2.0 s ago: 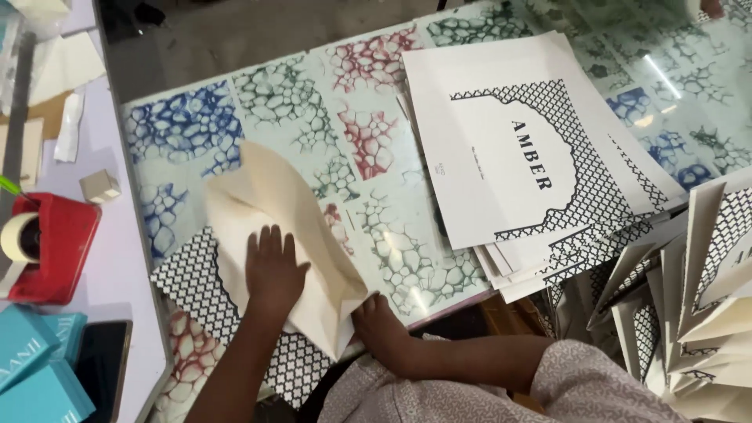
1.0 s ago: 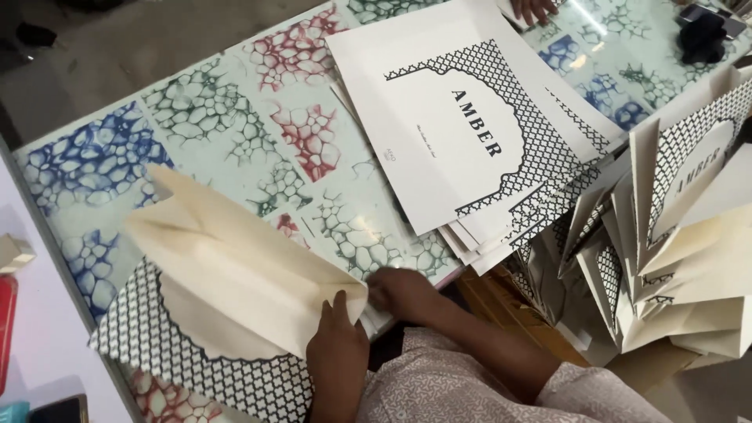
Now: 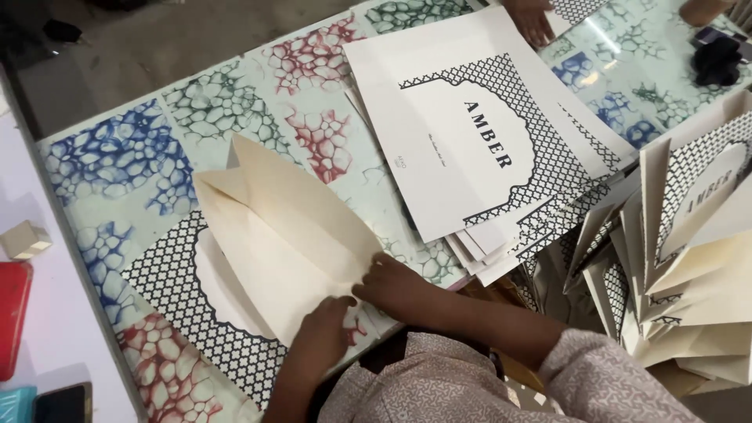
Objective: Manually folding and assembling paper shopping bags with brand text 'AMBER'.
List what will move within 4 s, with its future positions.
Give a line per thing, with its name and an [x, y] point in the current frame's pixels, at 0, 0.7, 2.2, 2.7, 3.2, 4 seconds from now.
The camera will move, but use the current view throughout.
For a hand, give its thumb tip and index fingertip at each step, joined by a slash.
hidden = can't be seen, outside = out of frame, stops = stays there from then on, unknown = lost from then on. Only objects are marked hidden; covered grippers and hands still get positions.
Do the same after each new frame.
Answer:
partly folded AMBER paper bag: [253, 270] [253, 256] [265, 247] [273, 242] [303, 283] [289, 296]
left hand: [350, 330]/[352, 303] [330, 276]/[309, 252] [323, 275]/[303, 252] [277, 229]/[272, 188] [263, 228]/[266, 186] [246, 227]/[251, 204]
right hand: [373, 305]/[356, 295] [336, 262]/[327, 233] [310, 270]/[307, 235] [318, 277]/[313, 259] [341, 321]/[345, 315] [253, 224]/[274, 221]

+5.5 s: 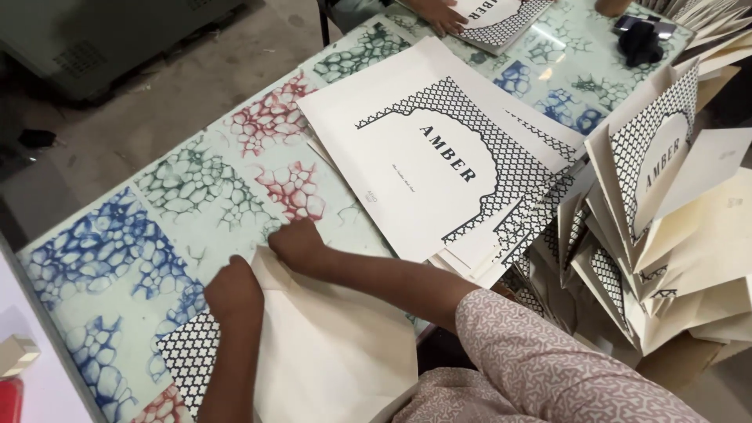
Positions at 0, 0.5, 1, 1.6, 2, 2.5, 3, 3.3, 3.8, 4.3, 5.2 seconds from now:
partly folded AMBER paper bag: [300, 347] [294, 340] [294, 349] [282, 362] [250, 380] [264, 401] outside [348, 414] [357, 418] outside outside
left hand: [242, 273]/[237, 274] [296, 304]/[253, 278] [297, 303]/[251, 281] [221, 301]/[217, 298] [249, 334]/[225, 325] [302, 407]/[294, 376] [304, 412]/[273, 387] [294, 420]/[273, 412] outside/[282, 417] outside/[284, 413] [324, 414]/[299, 413]
right hand: [280, 260]/[283, 251] [299, 299]/[295, 251] [304, 292]/[297, 256] [261, 265]/[269, 254] [261, 317]/[276, 300] outside/[338, 388] [324, 398]/[328, 361] [351, 388]/[347, 371] [358, 393]/[349, 387] [343, 410]/[344, 397] [373, 384]/[363, 371]

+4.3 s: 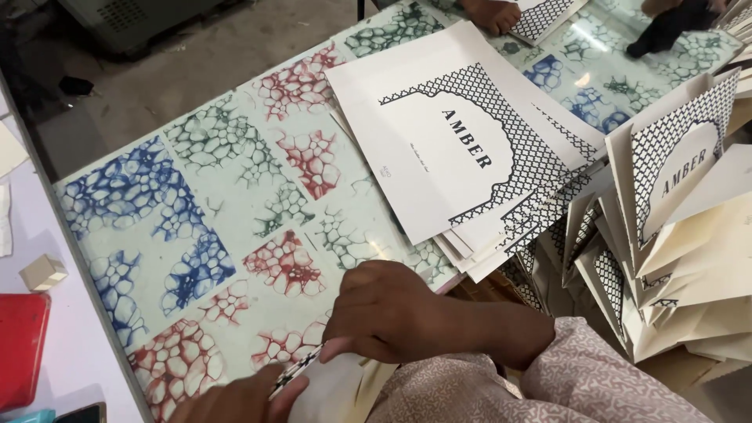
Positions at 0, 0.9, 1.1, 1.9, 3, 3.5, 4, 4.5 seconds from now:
partly folded AMBER paper bag: [335, 388] [338, 382] [348, 388] [273, 318] [290, 320] [290, 306] [291, 307] [282, 306]
left hand: [296, 386]/[277, 372] [314, 372]/[290, 368] [317, 375]/[298, 369] [276, 274]/[248, 252] [283, 272]/[260, 250] [296, 278]/[281, 252] [298, 300]/[266, 272] [224, 274]/[215, 271]
right hand: [331, 361]/[333, 350] [363, 346]/[354, 331] [368, 349]/[353, 338] [276, 239]/[262, 227] [284, 261]/[270, 237] [305, 251]/[293, 225] [328, 255]/[327, 225] [340, 275]/[333, 245]

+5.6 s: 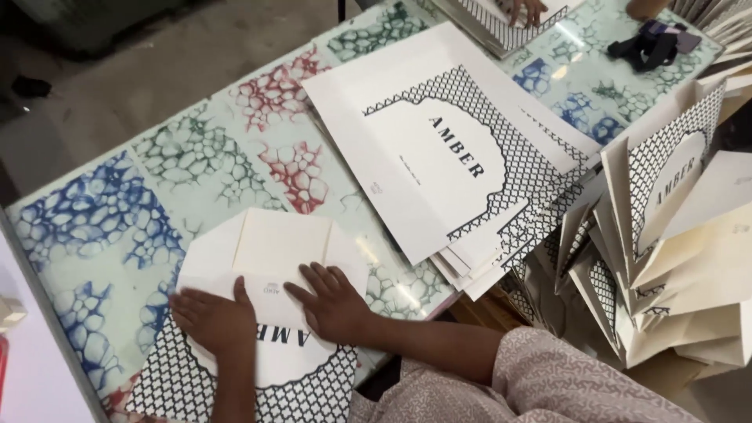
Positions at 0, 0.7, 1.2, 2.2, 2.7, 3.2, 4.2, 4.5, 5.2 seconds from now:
partly folded AMBER paper bag: [259, 323] [263, 332] [249, 346] [189, 402] outside [185, 380] [271, 422] [376, 309] [705, 231]
left hand: [239, 280]/[182, 286] [259, 285]/[244, 265] [261, 268]/[250, 236] [263, 279]/[229, 263] [258, 283]/[224, 267] [263, 280]/[226, 265] [268, 283]/[211, 283] [298, 328]/[283, 308] [366, 341]/[364, 325]
right hand: [306, 311]/[288, 284] [305, 347]/[295, 306] [364, 297]/[372, 263] [310, 344]/[293, 301] [194, 199]/[203, 212] [309, 332]/[291, 298] [355, 323]/[344, 295] [449, 259]/[440, 239] [670, 240]/[690, 248]

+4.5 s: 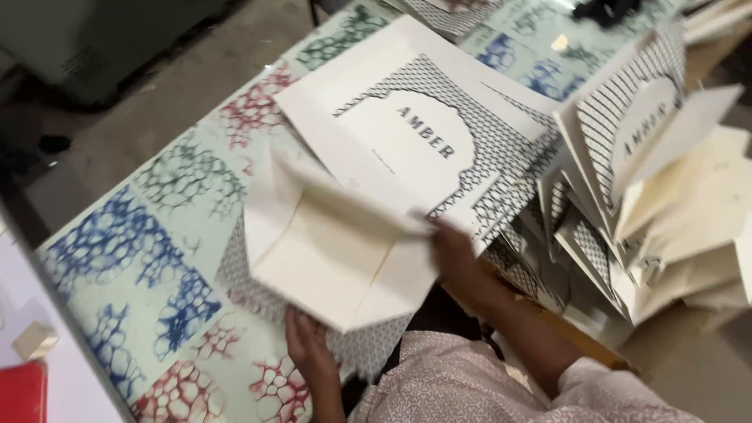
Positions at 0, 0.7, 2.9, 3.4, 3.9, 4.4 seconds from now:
partly folded AMBER paper bag: [329, 264] [699, 169] [608, 148] stops
unfolded AMBER paper bag sleeve: [409, 129] [409, 129] [266, 327] [265, 324] [157, 149] [130, 317]
left hand: [303, 316]/[290, 302] [366, 320]/[363, 306] unknown
right hand: [435, 234]/[424, 217] [664, 184]/[688, 190] [354, 249]/[357, 219] [372, 262]/[373, 260] [282, 296]/[260, 292] [289, 353]/[282, 334]

